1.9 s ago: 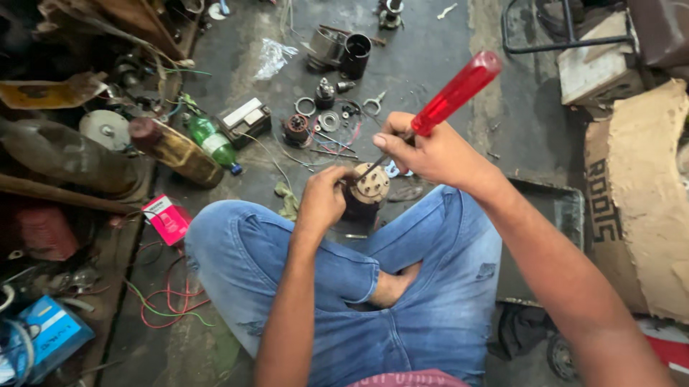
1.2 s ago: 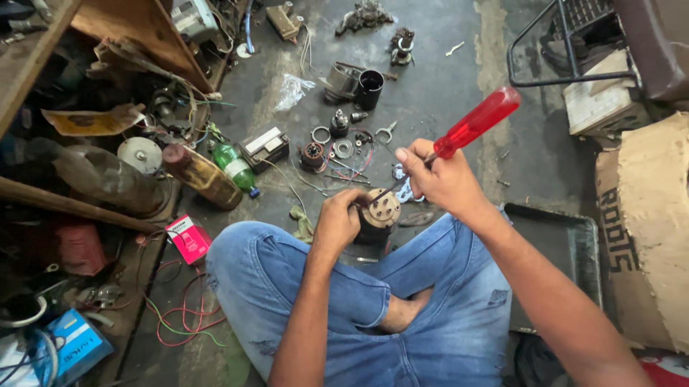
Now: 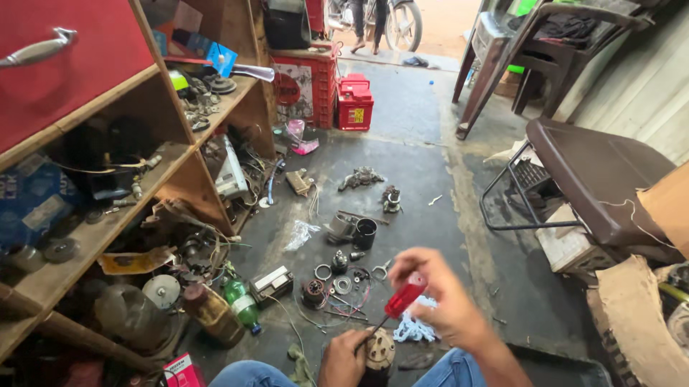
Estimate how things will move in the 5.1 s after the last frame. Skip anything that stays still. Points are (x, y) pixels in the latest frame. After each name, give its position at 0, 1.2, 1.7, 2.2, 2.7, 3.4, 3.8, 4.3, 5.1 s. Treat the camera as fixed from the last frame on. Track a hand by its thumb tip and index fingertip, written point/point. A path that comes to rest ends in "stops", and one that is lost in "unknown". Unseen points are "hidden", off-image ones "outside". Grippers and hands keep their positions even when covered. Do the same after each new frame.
red-handled screwdriver: (394, 309) (388, 312) (384, 306) (385, 307) (411, 304) (400, 282) (387, 292) (384, 295) (381, 293)
left hand: (366, 342)/(373, 328) (384, 383)/(369, 329) (386, 383)/(373, 330) (389, 365)/(371, 326) (376, 344)/(381, 332) (363, 334)/(368, 318) (364, 334)/(361, 323) (362, 335)/(359, 327) (365, 336)/(355, 331)
right hand: (406, 300)/(400, 265) (389, 293)/(412, 318) (395, 284)/(382, 299) (404, 286)/(391, 303) (426, 266)/(400, 305) (423, 242)/(392, 259) (419, 258)/(384, 267) (412, 268)/(383, 262) (412, 259)/(379, 262)

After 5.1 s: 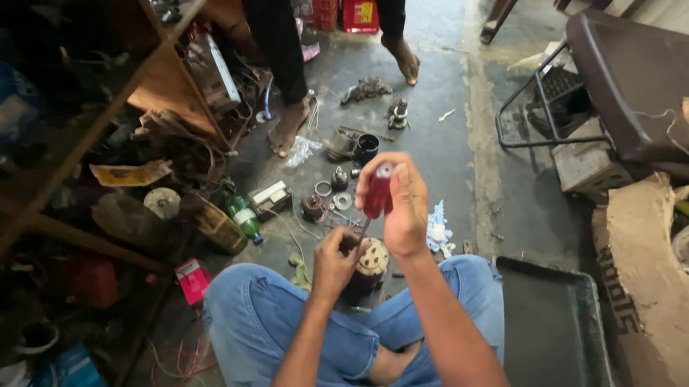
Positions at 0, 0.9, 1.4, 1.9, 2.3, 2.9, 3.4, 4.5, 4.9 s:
red-handled screwdriver: (374, 204) (381, 204) (390, 197) (392, 196) (422, 188) (477, 223) (457, 235) stops
left hand: (364, 247)/(354, 243) (367, 249)/(359, 244) (362, 255)/(362, 245) (361, 255)/(362, 246) (364, 247)/(362, 240) (328, 227)/(329, 228) (341, 231)/(340, 227) (372, 274)/(387, 265) (371, 272)/(388, 265)
right hand: (408, 170)/(374, 174) (353, 208)/(365, 211) (372, 227)/(376, 214) (377, 222)/(379, 209) (398, 196)/(403, 202) (446, 221)/(441, 235) (431, 233)/(429, 243) (434, 232)/(430, 242) (429, 235)/(426, 244)

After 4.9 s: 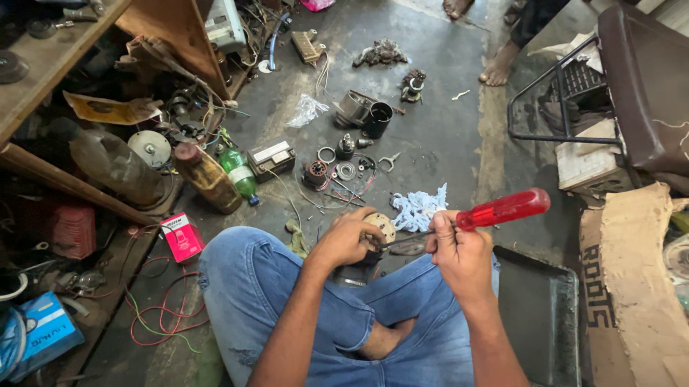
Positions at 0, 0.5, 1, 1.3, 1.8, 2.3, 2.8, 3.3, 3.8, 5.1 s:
red-handled screwdriver: (465, 219) (423, 234) (425, 230) (428, 216) (432, 215) (443, 223) (447, 226) (454, 221) (463, 232) (452, 233)
left hand: (365, 246)/(383, 241) (380, 258)/(387, 231) (385, 252)/(387, 240) (388, 254)/(393, 238) (374, 248)/(376, 211) (371, 241)/(376, 212) (377, 251)/(379, 213) (376, 258)/(376, 214) outside/(154, 361) (448, 307)/(447, 272)
right hand: (437, 217)/(432, 225) (398, 236)/(404, 239) (468, 199)/(453, 212) (466, 181)/(450, 197) (460, 179)/(444, 208) (451, 202)/(448, 232) (478, 221)/(463, 241) (489, 212)/(466, 205) (497, 195)/(456, 229) (491, 222)/(441, 231)

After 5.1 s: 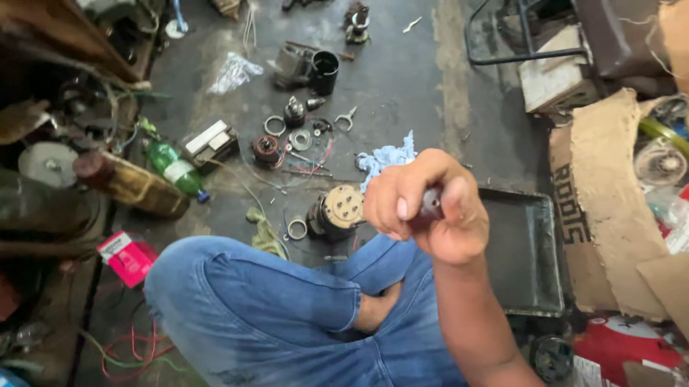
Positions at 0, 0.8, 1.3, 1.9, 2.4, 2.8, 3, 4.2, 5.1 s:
red-handled screwdriver: (425, 209) (419, 200) (415, 185) (408, 158) (416, 161) (397, 169) (414, 158) (428, 157) (409, 168)
black starter motor with tan perforated end plate: (337, 212) (337, 212) (345, 214) (341, 226) (340, 215) (338, 218) (340, 215) stops
left hand: (433, 264)/(428, 230) (322, 360)/(305, 335) (366, 200)/(369, 181) (365, 200)/(360, 191) (368, 204)/(377, 191) (371, 201)/(356, 194) (364, 205)/(375, 193) (357, 206)/(372, 195) (357, 210)/(357, 203)
right hand: (467, 190)/(412, 207) (450, 166)/(403, 201) (453, 148)/(403, 178) (454, 127)/(402, 123) (461, 94)/(407, 141) (446, 131)/(396, 148) (461, 96)/(410, 148) (484, 94)/(428, 137) (471, 124)/(416, 138)

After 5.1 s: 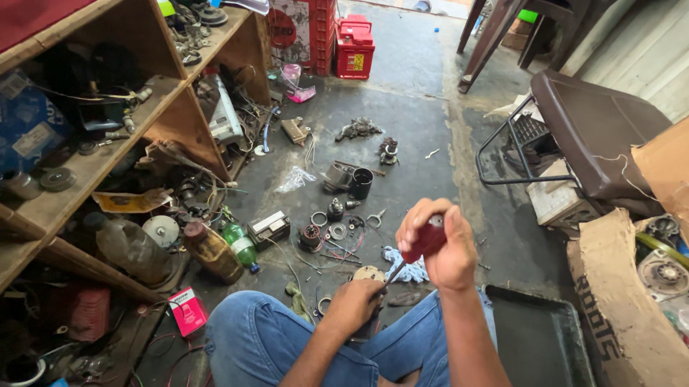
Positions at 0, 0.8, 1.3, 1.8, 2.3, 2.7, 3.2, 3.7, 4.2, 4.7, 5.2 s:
red-handled screwdriver: (417, 247) (422, 248) (429, 250) (436, 253) (423, 250) (415, 250) (408, 258) (408, 255) stops
left hand: (381, 299)/(381, 293) (379, 300)/(382, 291) (380, 300)/(387, 287) (375, 300)/(385, 290) (376, 301)/(381, 293) (377, 298)/(377, 290) (374, 290)/(375, 288) (387, 292)/(394, 286) (387, 298)/(385, 290) (375, 301)/(379, 290) (377, 302)/(379, 292)
right hand: (459, 217)/(423, 227) (467, 214)/(426, 234) (475, 211)/(434, 232) (486, 218)/(435, 243) (414, 242)/(422, 252) (383, 246)/(392, 255) (390, 265)/(387, 248) (393, 273)/(398, 258) (380, 262)/(391, 265) (396, 277)/(398, 268) (397, 278)/(396, 267)

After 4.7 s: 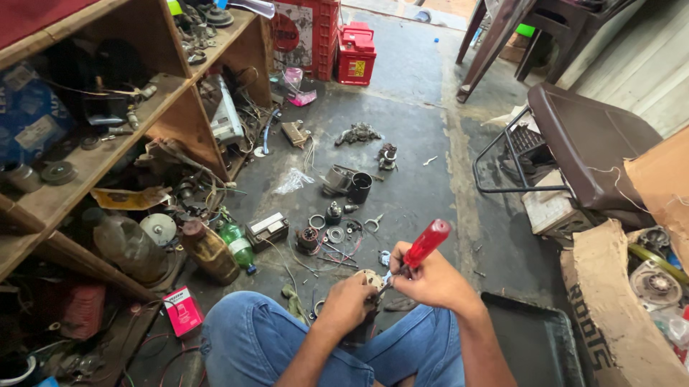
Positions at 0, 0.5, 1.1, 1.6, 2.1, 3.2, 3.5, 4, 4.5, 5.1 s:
red-handled screwdriver: (412, 258) (408, 257) (405, 256) (405, 263) (416, 267) (510, 239) (451, 257) (384, 260) (369, 275) (370, 272)
black starter motor with tan perforated end plate: (363, 301) (362, 302) (361, 304) (360, 304) (364, 301) (362, 298) (362, 298) (360, 300) (354, 309) (354, 313)
left hand: (370, 305)/(374, 295) (373, 307)/(375, 296) (369, 308)/(371, 297) (368, 309)/(369, 299) (374, 309)/(373, 296) (329, 252)/(331, 256) (309, 268)/(309, 267) (365, 286)/(379, 264) (369, 315)/(375, 275) (371, 314)/(366, 268)
right hand: (393, 282)/(395, 273) (394, 282)/(393, 272) (390, 279)/(392, 269) (390, 282)/(392, 267) (392, 274)/(394, 262) (478, 226)/(490, 218) (428, 254)/(435, 242) (369, 272)/(381, 267) (358, 286)/(365, 277) (364, 281)/(374, 277)

